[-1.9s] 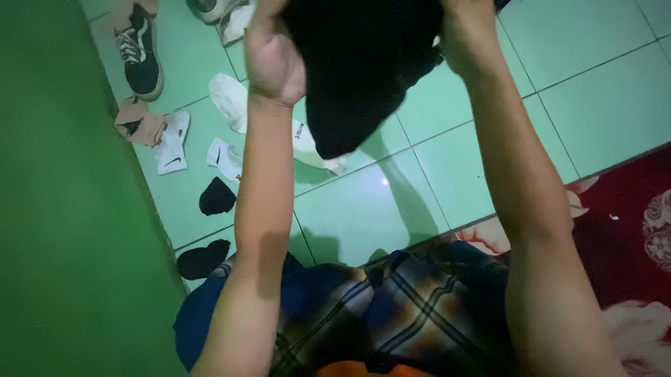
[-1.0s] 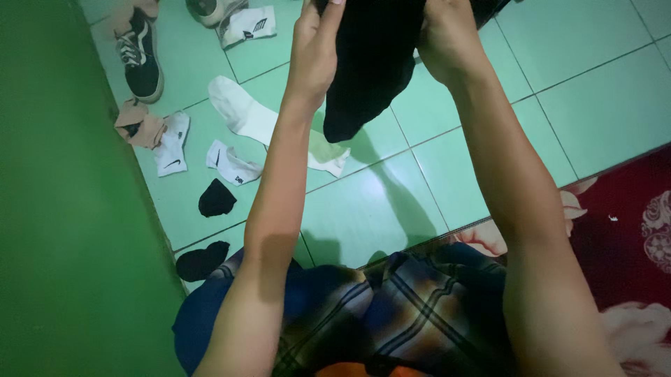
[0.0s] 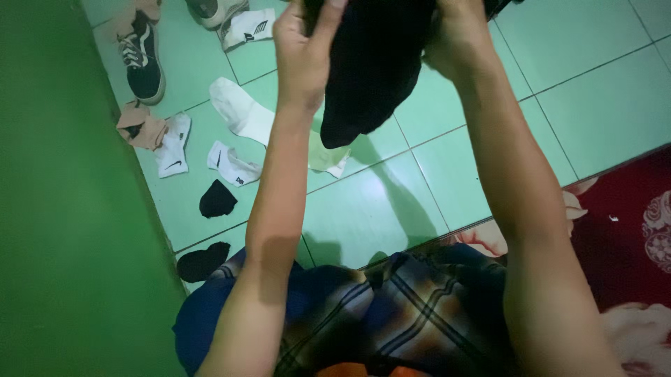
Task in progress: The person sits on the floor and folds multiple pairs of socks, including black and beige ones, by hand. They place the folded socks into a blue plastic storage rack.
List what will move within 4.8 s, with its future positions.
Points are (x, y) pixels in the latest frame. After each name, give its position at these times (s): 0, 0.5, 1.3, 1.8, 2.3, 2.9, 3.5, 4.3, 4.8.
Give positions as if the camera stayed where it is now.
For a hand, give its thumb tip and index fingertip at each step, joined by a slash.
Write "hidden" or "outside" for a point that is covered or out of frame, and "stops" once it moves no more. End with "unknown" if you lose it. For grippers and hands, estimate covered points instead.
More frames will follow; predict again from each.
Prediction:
pair of long black socks: (372, 61) (440, 38) (364, 56) (361, 53) (351, 67) (360, 53) (370, 46) (369, 53) (360, 33)
left hand: (333, 8)/(341, 4) outside (321, 10)/outside (315, 7)/outside (304, 29)/(328, 18) (309, 4)/outside (348, 13)/outside (312, 2)/outside (333, 3)/(347, 7)

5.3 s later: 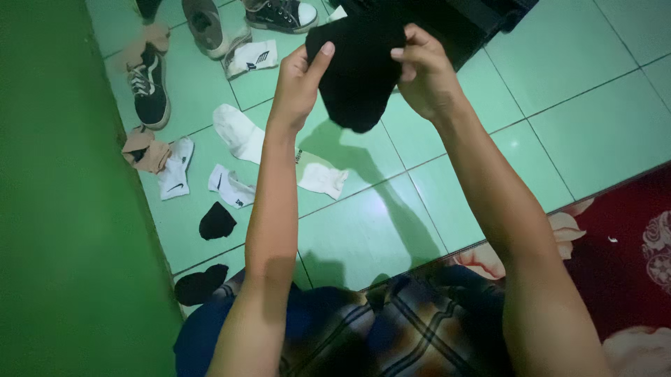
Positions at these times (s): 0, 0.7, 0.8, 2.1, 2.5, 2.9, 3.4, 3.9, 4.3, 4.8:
pair of long black socks: (356, 71) (358, 59) (359, 59) (384, 47) outside outside outside outside outside outside
left hand: (329, 47)/(341, 44) (337, 51)/(332, 20) (342, 52)/(331, 12) (365, 32)/outside (390, 16)/(389, 21) outside outside outside outside outside
right hand: (394, 57)/(401, 42) (405, 45)/(401, 10) (400, 44)/(401, 3) (429, 19)/outside (528, 34)/outside outside outside outside outside outside

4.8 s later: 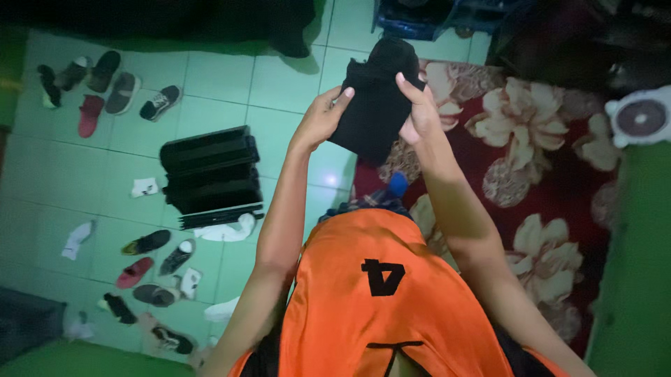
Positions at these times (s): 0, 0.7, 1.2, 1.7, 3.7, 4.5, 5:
pair of long black socks: (375, 105) outside outside outside hidden outside outside
left hand: (351, 92)/(354, 95) outside outside outside outside outside outside
right hand: (400, 78)/(393, 65) outside outside outside unknown

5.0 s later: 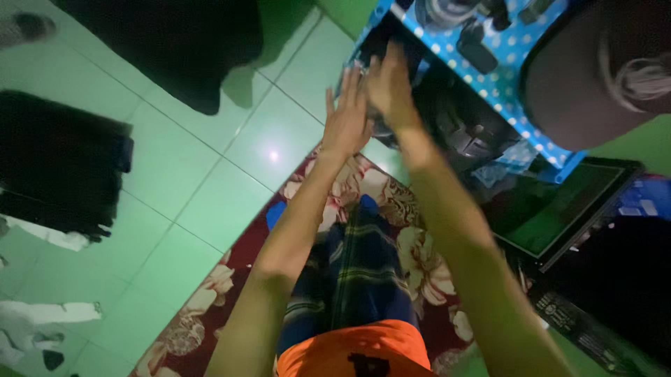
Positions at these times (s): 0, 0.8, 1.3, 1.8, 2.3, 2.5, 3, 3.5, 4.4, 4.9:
left hand: (366, 120)/(363, 71) (154, 290)/(98, 267) outside outside outside outside outside outside outside outside
right hand: (373, 57)/(391, 39) (172, 268)/(170, 228) outside outside outside outside outside outside outside outside

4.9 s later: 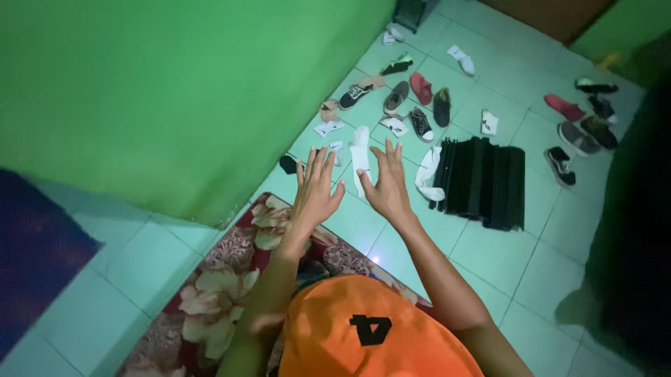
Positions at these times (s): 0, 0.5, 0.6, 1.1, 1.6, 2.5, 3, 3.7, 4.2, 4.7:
short black ankle sock: (288, 163) (288, 163) (288, 163) (288, 163) (288, 163) (288, 163) (250, 118) (264, 85) (262, 69) (262, 64)
short black ankle sock: (314, 149) (314, 149) (314, 149) (314, 149) (314, 149) (314, 149) (314, 149) (283, 116) (284, 110) (284, 56)
left hand: (343, 183)/(331, 151) (292, 118)/(290, 87) (290, 111)/(289, 81) (281, 74)/(276, 45) (259, 57)/(252, 36) (258, 128)/(257, 124) (261, 129)/(258, 121) (263, 85)/(256, 83) (252, 65)/(260, 63) (253, 56)/(260, 58)
right hand: (360, 173)/(374, 148) (309, 116)/(327, 96) (307, 111)/(325, 92) (311, 80)/(323, 58) (303, 77)/(309, 63) (288, 128)/(293, 119) (283, 124)/(286, 112) (286, 127)/(286, 122) (291, 102)/(293, 105) (290, 49)/(290, 49)

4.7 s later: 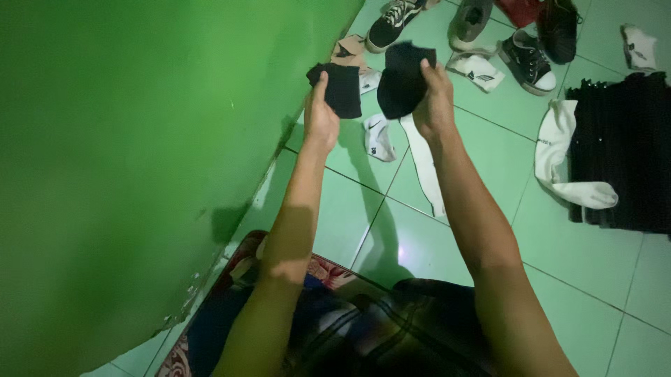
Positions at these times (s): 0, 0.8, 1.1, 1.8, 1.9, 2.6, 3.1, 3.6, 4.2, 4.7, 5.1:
short black ankle sock: (340, 89) (358, 83) (411, 145) hidden hidden hidden hidden outside outside hidden hidden
short black ankle sock: (403, 80) (413, 82) (419, 107) (504, 165) (531, 178) outside outside outside outside outside outside
left hand: (323, 77)/(331, 74) (355, 98)/(345, 55) (378, 91)/(382, 78) outside outside unknown
right hand: (424, 65)/(418, 61) (447, 69)/(444, 70) (465, 116)/(476, 110) outside outside outside outside unknown

